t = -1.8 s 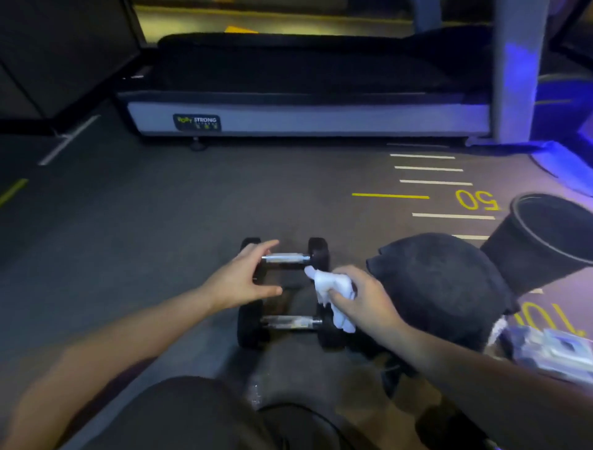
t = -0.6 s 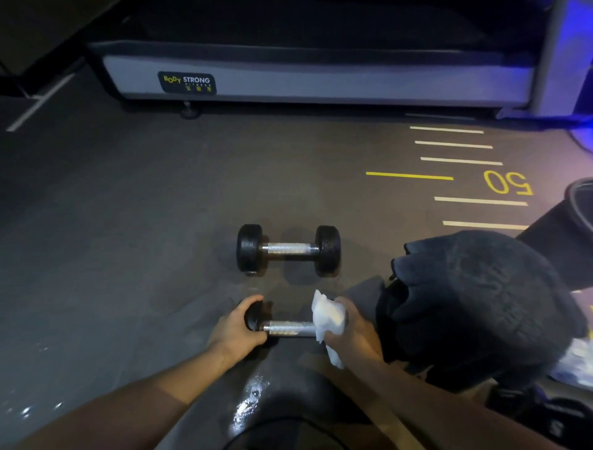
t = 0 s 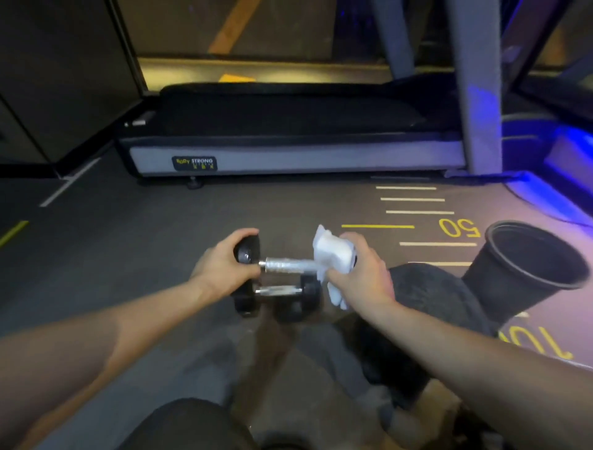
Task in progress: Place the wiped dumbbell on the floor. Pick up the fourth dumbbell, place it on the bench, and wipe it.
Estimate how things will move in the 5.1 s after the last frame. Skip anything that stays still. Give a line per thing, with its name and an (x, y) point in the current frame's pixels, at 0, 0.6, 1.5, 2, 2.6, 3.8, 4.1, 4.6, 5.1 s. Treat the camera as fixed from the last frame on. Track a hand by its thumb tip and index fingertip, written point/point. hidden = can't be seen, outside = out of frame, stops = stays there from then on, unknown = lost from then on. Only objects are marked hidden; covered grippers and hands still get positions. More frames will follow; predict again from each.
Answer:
black dumbbell with chrome handle: (293, 266) (465, 286) (460, 277) (469, 270) (462, 258) (475, 254) (471, 256) (475, 256) (477, 271)
white wet wipe: (333, 256) (509, 281) (506, 281) (516, 281) (491, 279) (439, 272) (436, 273) (436, 263) (448, 275)
left hand: (260, 273)/(258, 233) (412, 279)/(413, 237) (401, 302)/(387, 229) (417, 287)/(408, 216) (421, 250)/(407, 193) (428, 255)/(415, 194) (428, 254)/(413, 195) (429, 256)/(420, 194) (426, 265)/(425, 197)
right hand: (330, 277)/(340, 244) (508, 301)/(520, 266) (504, 298)/(514, 263) (511, 296)/(522, 265) (479, 289)/(503, 258) (435, 243)/(442, 229) (432, 245)/(456, 248) (419, 264)/(428, 240) (421, 259)/(437, 257)

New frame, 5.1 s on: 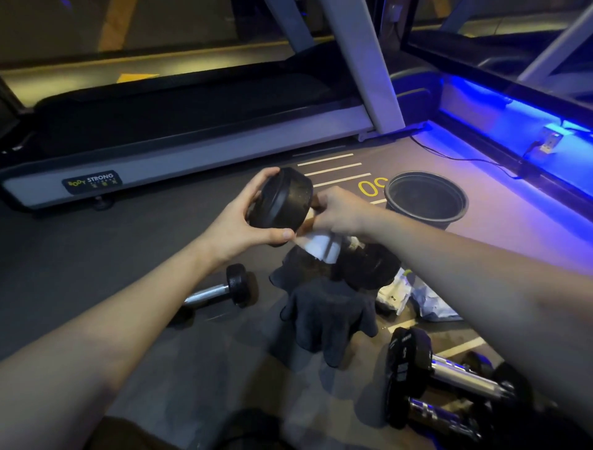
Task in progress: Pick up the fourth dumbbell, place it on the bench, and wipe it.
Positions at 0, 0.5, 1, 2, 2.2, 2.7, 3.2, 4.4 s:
white wet wipe: (319, 242) (315, 244) (306, 247) (306, 248) (318, 245) (325, 241) (338, 245) (341, 246)
right hand: (292, 233)/(308, 227) (288, 237)/(297, 227) (299, 227)/(302, 221) (294, 233)/(292, 227) (294, 236)/(301, 233) (309, 245)/(317, 233) (324, 247)/(343, 238) (340, 250)/(343, 230)

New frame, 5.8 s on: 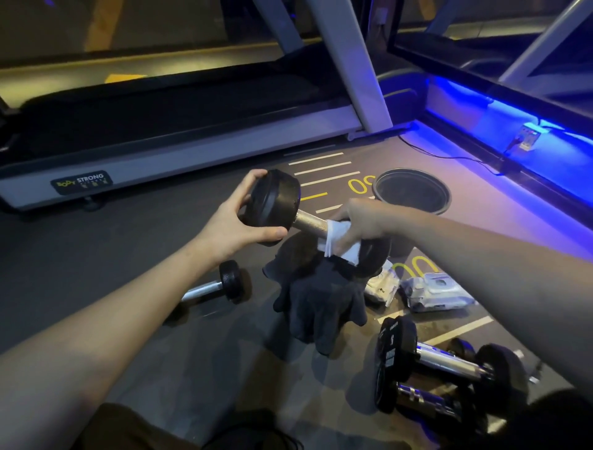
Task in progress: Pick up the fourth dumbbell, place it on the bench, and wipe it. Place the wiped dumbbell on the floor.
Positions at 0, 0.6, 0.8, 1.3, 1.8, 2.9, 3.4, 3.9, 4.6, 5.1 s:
black dumbbell with chrome handle: (319, 227) (313, 226) (311, 225) (309, 226) (312, 228) (287, 247) (185, 260) (184, 328) (205, 339) (208, 339)
white wet wipe: (340, 240) (329, 239) (335, 237) (341, 232) (357, 227) (332, 229) (229, 234) (214, 303) (228, 315) (225, 269)
left hand: (285, 236)/(273, 176) (278, 231)/(263, 177) (276, 231)/(260, 178) (276, 234)/(261, 179) (277, 238)/(261, 181) (260, 263)/(233, 217) (150, 285)/(116, 236) (154, 355)/(130, 318) (175, 343)/(143, 326) (173, 298)/(142, 282)
right hand: (333, 255)/(332, 241) (327, 245)/(336, 233) (326, 249)/(337, 235) (336, 239)/(333, 216) (353, 231)/(369, 207) (331, 252)/(342, 209) (230, 261)/(237, 213) (215, 323)/(220, 283) (225, 326)/(237, 298) (210, 281)/(225, 256)

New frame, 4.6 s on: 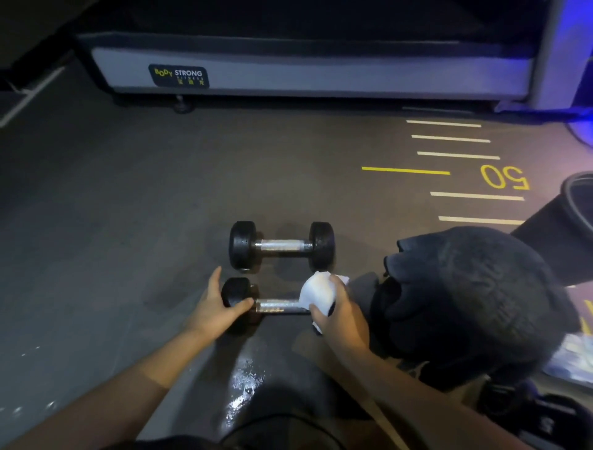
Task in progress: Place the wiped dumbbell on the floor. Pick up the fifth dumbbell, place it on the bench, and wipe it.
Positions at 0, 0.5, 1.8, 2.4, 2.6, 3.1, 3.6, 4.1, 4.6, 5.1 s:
black dumbbell with chrome handle: (282, 246) (282, 245) (295, 195) (534, 221) (540, 234) (490, 239) (498, 241) (557, 213) (533, 229) (545, 227)
white wet wipe: (319, 292) (330, 237) (350, 177) outside outside outside outside outside outside outside
left hand: (252, 302)/(219, 267) (261, 248)/(229, 216) (261, 199)/(234, 155) (511, 223)/(482, 133) (543, 243)/(488, 155) (468, 248)/(448, 175) (524, 264)/(465, 204) outside/(562, 87) outside/(590, 97) outside
right hand: (313, 305)/(333, 276) (310, 246)/(333, 220) (336, 200)/(356, 165) outside outside outside outside outside outside outside

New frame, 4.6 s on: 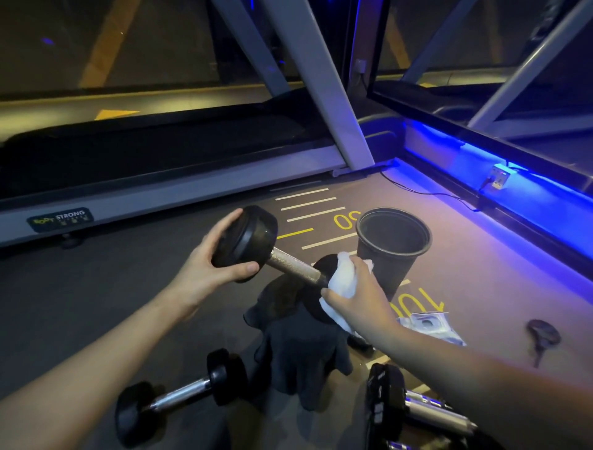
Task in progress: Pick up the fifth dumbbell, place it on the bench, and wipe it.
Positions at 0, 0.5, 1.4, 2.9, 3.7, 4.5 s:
white wet wipe: (343, 286) (302, 262) (283, 281) (257, 275) (265, 273) (267, 285)
right hand: (324, 289)/(340, 264) (280, 273)/(301, 221) (266, 267)/(271, 247) (259, 269)/(267, 252) (266, 268)/(271, 255) (260, 273)/(268, 265)

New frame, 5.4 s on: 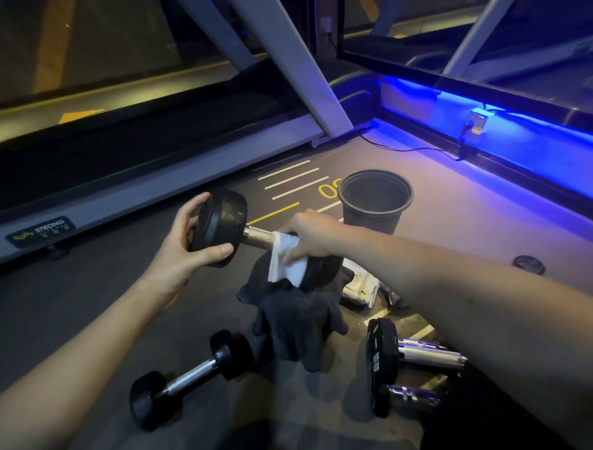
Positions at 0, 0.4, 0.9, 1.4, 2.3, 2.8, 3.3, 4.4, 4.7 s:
black dumbbell with chrome handle: (271, 241) (273, 243) (274, 241) (277, 241) (275, 242) (275, 242) (274, 242) (262, 251) (264, 251)
white wet wipe: (286, 259) (298, 260) (297, 258) (305, 254) (303, 257) (300, 257) (301, 257) (331, 229) (319, 231)
left hand: (230, 253)/(212, 194) (232, 253)/(213, 195) (237, 254)/(217, 194) (239, 254)/(221, 191) (238, 255)/(220, 193) (240, 253)/(221, 192) (238, 254)/(219, 192) (221, 271)/(200, 204) (220, 272)/(199, 205)
right hand: (282, 260)/(283, 247) (297, 264)/(291, 249) (294, 260)/(296, 246) (303, 259)/(297, 229) (296, 259)/(295, 243) (294, 264)/(296, 241) (294, 264)/(301, 243) (325, 225)/(343, 216) (291, 240)/(322, 228)

